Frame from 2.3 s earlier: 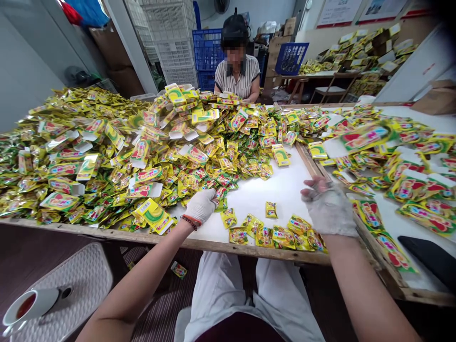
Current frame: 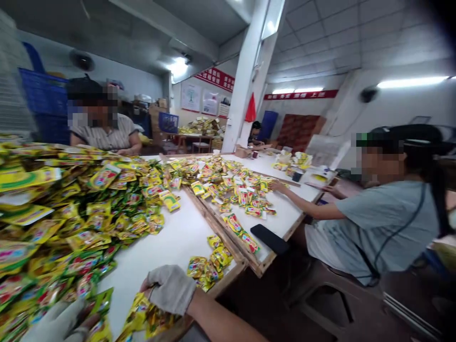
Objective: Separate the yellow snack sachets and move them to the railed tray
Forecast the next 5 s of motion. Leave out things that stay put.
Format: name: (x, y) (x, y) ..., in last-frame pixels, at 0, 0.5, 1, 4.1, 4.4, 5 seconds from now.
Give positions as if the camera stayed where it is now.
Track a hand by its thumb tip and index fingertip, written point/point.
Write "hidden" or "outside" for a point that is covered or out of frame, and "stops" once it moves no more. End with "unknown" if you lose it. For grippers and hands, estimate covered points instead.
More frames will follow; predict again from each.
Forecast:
small bunch of yellow sachets: (141, 306) (145, 294) (134, 317) (138, 310) (132, 318) (142, 286)
right hand: (144, 296)/(138, 293) (140, 301)/(137, 286) (139, 316)/(130, 308) (151, 289)/(146, 278) (147, 299)/(142, 287) (144, 286)/(145, 277)

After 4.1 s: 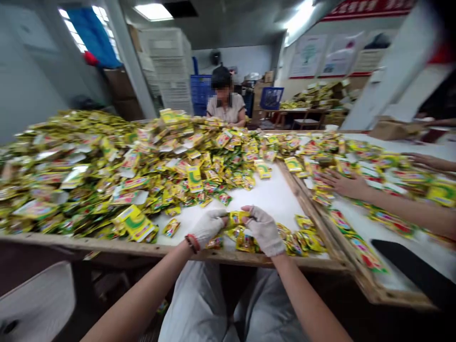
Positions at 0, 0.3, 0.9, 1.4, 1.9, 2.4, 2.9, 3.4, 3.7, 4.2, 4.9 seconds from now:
small bunch of yellow sachets: (238, 219) (235, 222) (241, 209) (248, 204) (248, 200) (241, 212) (237, 209) hidden hidden hidden hidden
yellow snack carton: (195, 179) (195, 179) (195, 179) (209, 184) (223, 208) (230, 216) (228, 212) (230, 215) (230, 209) (323, 149) hidden
right hand: (243, 217)/(240, 209) (240, 220)/(238, 213) (239, 212)/(240, 209) (248, 203)/(249, 202) (247, 200)/(249, 200) (240, 211)/(239, 210) (238, 210)/(235, 206) (231, 218)/(227, 220) (237, 211)/(239, 219) (281, 177)/(278, 179) (230, 199)/(230, 200)

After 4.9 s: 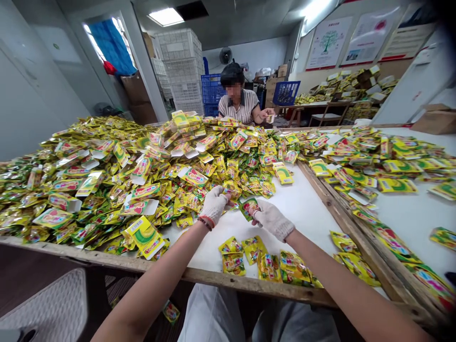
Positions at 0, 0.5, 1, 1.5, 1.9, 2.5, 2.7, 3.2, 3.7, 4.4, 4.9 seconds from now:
bunch of green and yellow sachets: (249, 208) (254, 213) (250, 210) (254, 213) (257, 208) (256, 215) (271, 204) (258, 216) (253, 213) hidden hidden
yellow snack carton: hidden hidden hidden hidden (229, 187) (238, 212) (239, 214) (245, 223) (243, 217) (249, 224) (252, 222)
left hand: (234, 193)/(228, 191) (246, 209)/(241, 209) (249, 211)/(239, 214) (212, 191)/(220, 184) (229, 182)/(227, 177) (242, 228)/(237, 217) (247, 226)/(237, 208) (239, 229)/(240, 213) (240, 227)/(238, 211) (245, 233)/(245, 213) (248, 215)/(243, 215)
right hand: (248, 210)/(248, 211) (253, 212)/(256, 213) (251, 209)/(256, 214) (252, 211)/(253, 208) (257, 205)/(255, 202) (255, 215)/(251, 213) (268, 200)/(268, 201) (256, 214)/(256, 216) (256, 216)/(253, 214) (250, 223)/(248, 226) (263, 215)/(269, 218)

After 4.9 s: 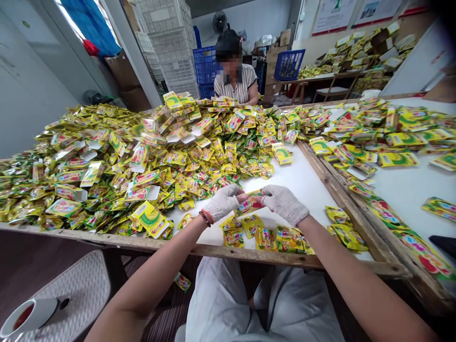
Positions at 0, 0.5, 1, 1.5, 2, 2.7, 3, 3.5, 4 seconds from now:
small bunch of yellow sachets: (252, 225) (252, 225) (250, 206) (242, 193) (247, 195) (254, 197) (261, 192) (254, 196) (253, 203)
yellow carton with green arc: (152, 219) (152, 219) (152, 219) (152, 219) (152, 219) (165, 212) (232, 207) (233, 201) (238, 209)
left hand: (245, 195)/(242, 196) (230, 181)/(226, 175) (236, 187)/(232, 194) (247, 193)/(240, 189) (229, 207)/(231, 196) (170, 217)/(174, 210) (233, 213)/(229, 202) (234, 212)/(231, 196) (239, 219)/(238, 202)
right hand: (261, 195)/(266, 197) (257, 219)/(252, 209) (252, 203)/(254, 201) (249, 194)/(255, 194) unknown

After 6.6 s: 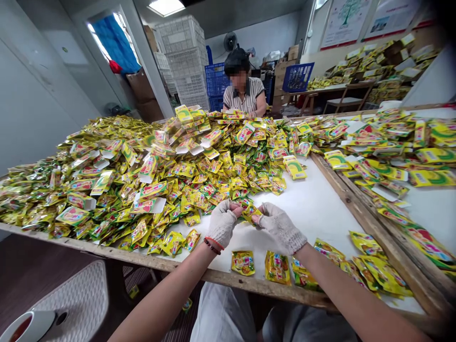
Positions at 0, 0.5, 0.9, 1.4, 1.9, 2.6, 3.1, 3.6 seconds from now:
small bunch of yellow sachets: (249, 212) (252, 211) (248, 212) (247, 214) (268, 224) (258, 224) (254, 225) hidden
yellow snack carton: (152, 190) (152, 190) (152, 190) (152, 190) (152, 190) (152, 190) (152, 190) (169, 181)
left hand: (245, 208)/(238, 210) (247, 215)/(241, 211) (249, 215)/(241, 214) (251, 212)/(248, 212) (244, 211)/(241, 209) (256, 222)/(251, 227) (241, 223)/(237, 217) (177, 188)/(177, 180)
right hand: (252, 216)/(256, 216) (259, 214)/(261, 210) (257, 220)/(260, 224) (254, 220)/(262, 227) (266, 226)/(269, 214) (256, 223)/(259, 222) (256, 217)/(256, 216) unknown

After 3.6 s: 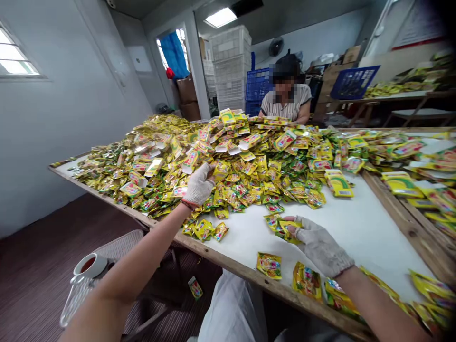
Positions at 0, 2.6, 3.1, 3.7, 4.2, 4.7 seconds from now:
yellow snack carton: (209, 174) hidden hidden (289, 226) (288, 216) outside

